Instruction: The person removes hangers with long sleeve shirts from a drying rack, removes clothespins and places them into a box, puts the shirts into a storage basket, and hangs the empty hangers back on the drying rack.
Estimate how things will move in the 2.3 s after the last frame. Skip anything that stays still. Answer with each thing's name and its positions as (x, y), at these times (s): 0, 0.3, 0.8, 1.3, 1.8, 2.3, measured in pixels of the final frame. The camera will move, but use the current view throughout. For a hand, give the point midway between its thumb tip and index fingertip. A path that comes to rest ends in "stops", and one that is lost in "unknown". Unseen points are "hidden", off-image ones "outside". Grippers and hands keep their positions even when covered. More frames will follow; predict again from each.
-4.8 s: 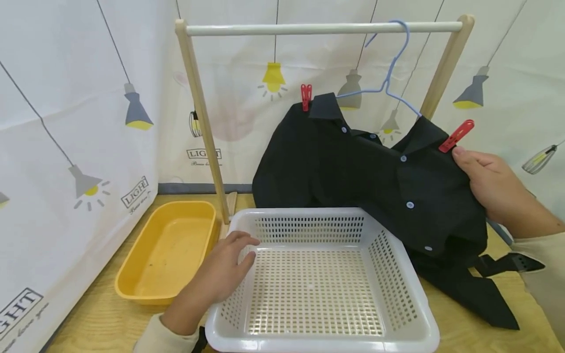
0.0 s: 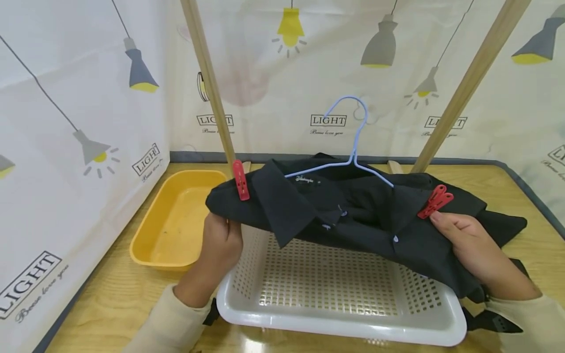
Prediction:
black long sleeve shirt: (353, 214) (353, 207) (360, 205) (360, 206) (359, 207) hidden
red clothespin: (241, 180) (249, 161) (257, 161) (257, 163) (257, 164) hidden
left hand: (241, 201) (243, 198) (261, 208) (277, 220) (272, 218) unknown

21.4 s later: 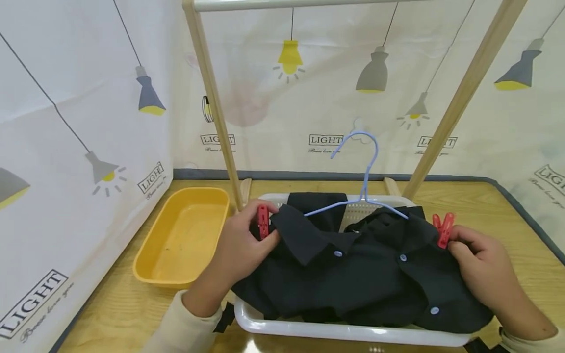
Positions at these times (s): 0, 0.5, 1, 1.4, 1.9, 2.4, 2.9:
black long sleeve shirt: (358, 270) (348, 269) (345, 272) (346, 274) (346, 274) (344, 272) (339, 265)
blue wire hanger: (365, 194) (356, 194) (347, 199) (343, 201) (341, 202) (338, 202) (331, 198)
red clothespin: (263, 221) (260, 217) (258, 226) (257, 232) (257, 235) (256, 235) (252, 231)
red clothespin: (444, 229) (434, 232) (432, 235) (428, 235) (427, 233) (425, 233) (415, 224)
left hand: (278, 217) (247, 188) (271, 174) (298, 197) (301, 201) (299, 201) (295, 187)
right hand: (436, 237) (430, 242) (426, 244) (423, 244) (424, 245) (420, 242) (414, 235)

